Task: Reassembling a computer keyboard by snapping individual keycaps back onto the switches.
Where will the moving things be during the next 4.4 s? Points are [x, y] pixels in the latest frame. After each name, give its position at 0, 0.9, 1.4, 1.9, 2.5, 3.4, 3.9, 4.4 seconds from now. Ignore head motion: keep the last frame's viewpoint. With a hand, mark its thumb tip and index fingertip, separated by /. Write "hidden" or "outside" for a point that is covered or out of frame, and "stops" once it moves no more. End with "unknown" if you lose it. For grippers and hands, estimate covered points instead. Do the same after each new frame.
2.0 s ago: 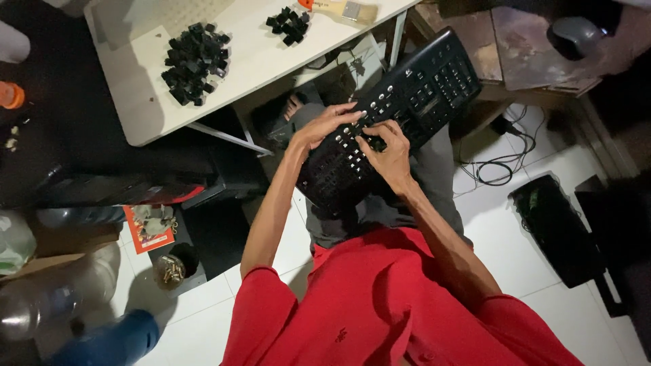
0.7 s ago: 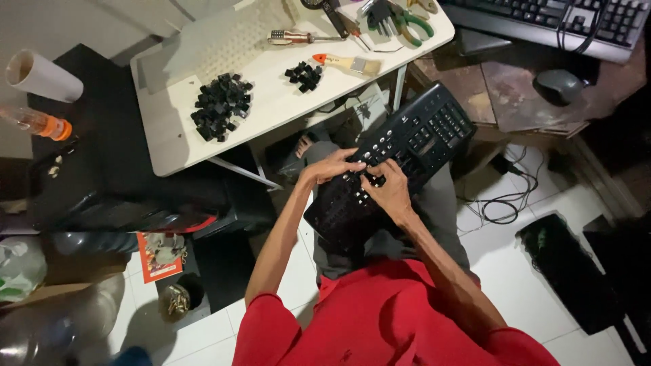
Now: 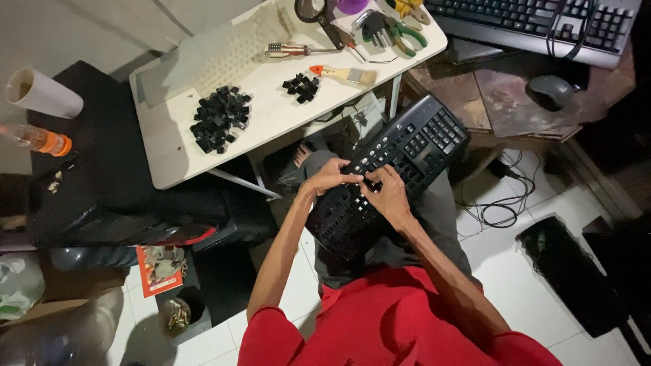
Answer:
left hand: [359, 177]/[354, 172] [364, 179]/[359, 172] [365, 180]/[364, 172] [367, 180]/[364, 172] [367, 181]/[365, 174] [368, 181]/[365, 175] [368, 181]/[366, 173] [361, 158]/[356, 160]
right hand: [363, 182]/[368, 177] [364, 182]/[370, 174] [366, 186]/[372, 178] [366, 185]/[372, 179] [366, 183]/[373, 178] [367, 185]/[374, 179] [371, 184]/[372, 177] [378, 191]/[374, 182]

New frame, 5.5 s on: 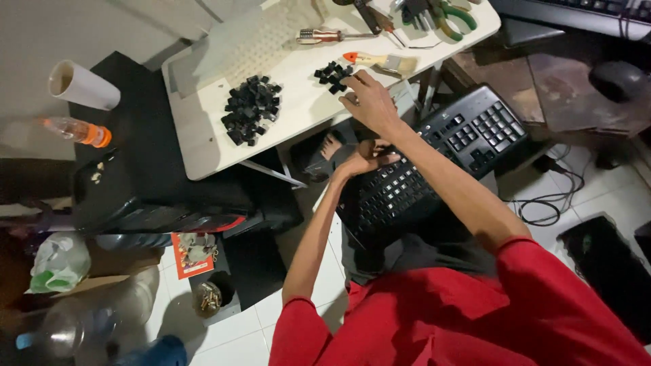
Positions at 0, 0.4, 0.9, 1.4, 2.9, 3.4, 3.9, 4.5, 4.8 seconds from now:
black keyboard: [431, 166] [427, 168] [428, 164] [424, 173] [430, 181] [430, 181] [430, 181] [429, 162] [427, 160]
black keycap: [343, 88] [338, 90] [359, 99] [418, 123] [415, 142] [423, 136] [428, 140] [422, 133] [424, 133]
left hand: [399, 160]/[394, 147] [396, 161]/[392, 147] [397, 163]/[390, 148] [387, 154]/[385, 138] unknown
right hand: [343, 96]/[342, 83] [340, 97]/[342, 87] [359, 103]/[358, 93] [421, 122]/[418, 117] [417, 140]/[416, 136] [425, 138]/[425, 130] [429, 147]/[433, 136] [423, 142]/[427, 125] [423, 142]/[428, 125]

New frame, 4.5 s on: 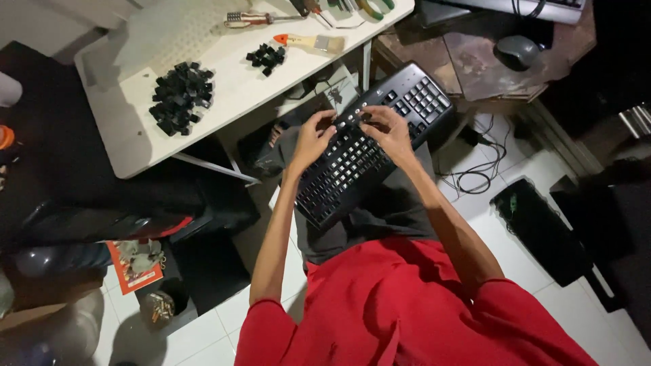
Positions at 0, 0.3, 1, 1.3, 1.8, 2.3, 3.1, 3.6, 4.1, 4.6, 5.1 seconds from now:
black keycap: [361, 117] [363, 117] [365, 113] [368, 110] [365, 110] [363, 111] [364, 122] [354, 127] [350, 130] stops
left hand: [334, 128]/[334, 111] [340, 128]/[339, 119] [343, 131]/[335, 123] [347, 134]/[338, 124] [345, 136]/[343, 131] [348, 139]/[343, 136] [345, 119]/[342, 119] [350, 118]/[344, 115] [345, 122]/[344, 123] [342, 130]/[344, 122] [343, 133]/[343, 126]
right hand: [362, 126]/[364, 109] [363, 126]/[365, 109] [366, 116]/[376, 107] [364, 114]/[375, 100] [361, 113]/[372, 102] [360, 114]/[369, 103] [365, 127]/[369, 117] [355, 131]/[358, 123] [350, 134]/[355, 128] stops

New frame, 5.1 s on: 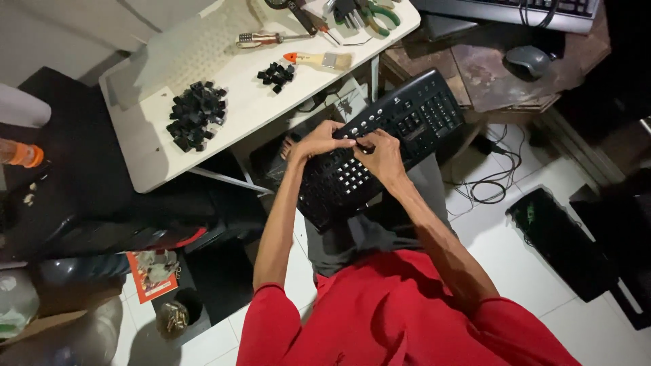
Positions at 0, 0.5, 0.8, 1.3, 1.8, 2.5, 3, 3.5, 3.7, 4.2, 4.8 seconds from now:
black keycap: hidden hidden hidden hidden hidden [284, 68] [285, 59] [316, 81] [333, 90] [355, 104] [391, 116]
left hand: [350, 144]/[351, 137] [355, 147]/[351, 141] [351, 146]/[346, 138] [347, 147]/[347, 143] [348, 148]/[344, 144] [348, 156]/[341, 143] [343, 151]/[337, 140] [347, 146]/[337, 132] [348, 144]/[338, 133] [357, 144]/[355, 142] [373, 123]/[366, 123]
right hand: [355, 148]/[360, 142] [355, 149]/[359, 144] [354, 152]/[358, 148] [352, 152]/[359, 151] [356, 153]/[356, 148] [305, 75]/[282, 59] [290, 66]/[284, 57] [321, 85]/[312, 71] [337, 96]/[331, 82] [359, 108]/[359, 101] [389, 124]/[398, 109]

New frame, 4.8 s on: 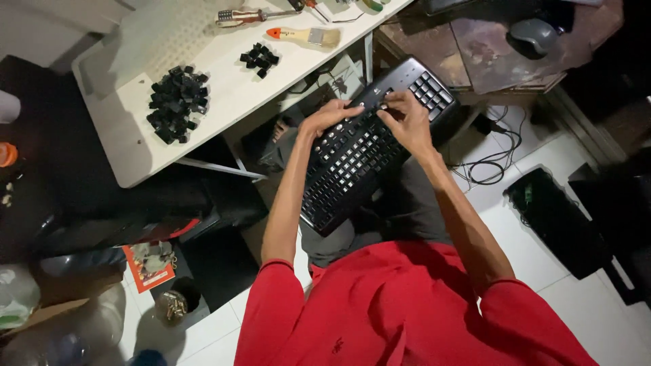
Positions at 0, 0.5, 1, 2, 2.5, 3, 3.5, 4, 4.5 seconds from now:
black keyboard: [372, 145] [374, 137] [372, 130] [367, 137] [366, 145] [358, 145] [362, 141] [368, 140] [369, 142]
black keycap: [381, 105] [371, 110] [368, 109] [362, 123] [361, 127] [354, 131] [368, 132] hidden hidden
left hand: [365, 110]/[358, 110] [364, 108]/[364, 101] [359, 106]/[359, 93] [365, 124]/[348, 111] [355, 131]/[346, 126] [351, 137]/[335, 121] [368, 144]/[352, 125] [376, 145]/[361, 125] [378, 144]/[362, 126]
right hand: [380, 113]/[389, 97] [374, 115]/[376, 105] [370, 113]/[373, 104] [366, 128]/[366, 120] [363, 131]/[363, 122] [355, 135]/[358, 126] [369, 135]/[368, 129] [374, 137]/[377, 133] [376, 137]/[377, 134]

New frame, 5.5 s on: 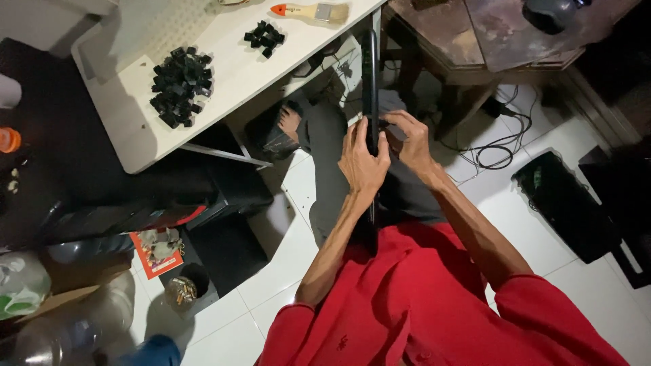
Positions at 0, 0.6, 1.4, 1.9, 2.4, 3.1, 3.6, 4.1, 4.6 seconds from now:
black keycap: hidden hidden hidden hidden hidden hidden hidden [267, 64] [312, 87]
left hand: [382, 134]/[367, 117] [380, 135]/[365, 118] [375, 137]/[355, 122] [375, 138]/[355, 122] [369, 135]/[351, 122] [336, 132]/[328, 120] [338, 110]/[330, 108] [281, 63]/[266, 60] [321, 89]/[314, 75]
right hand: [380, 126]/[379, 118] [379, 127]/[380, 118] [375, 128]/[374, 123] [374, 131]/[372, 123] [374, 129]/[369, 123] [379, 103]/[396, 96] [390, 109]/[395, 102] [409, 125]/[409, 125] [411, 123]/[419, 115]

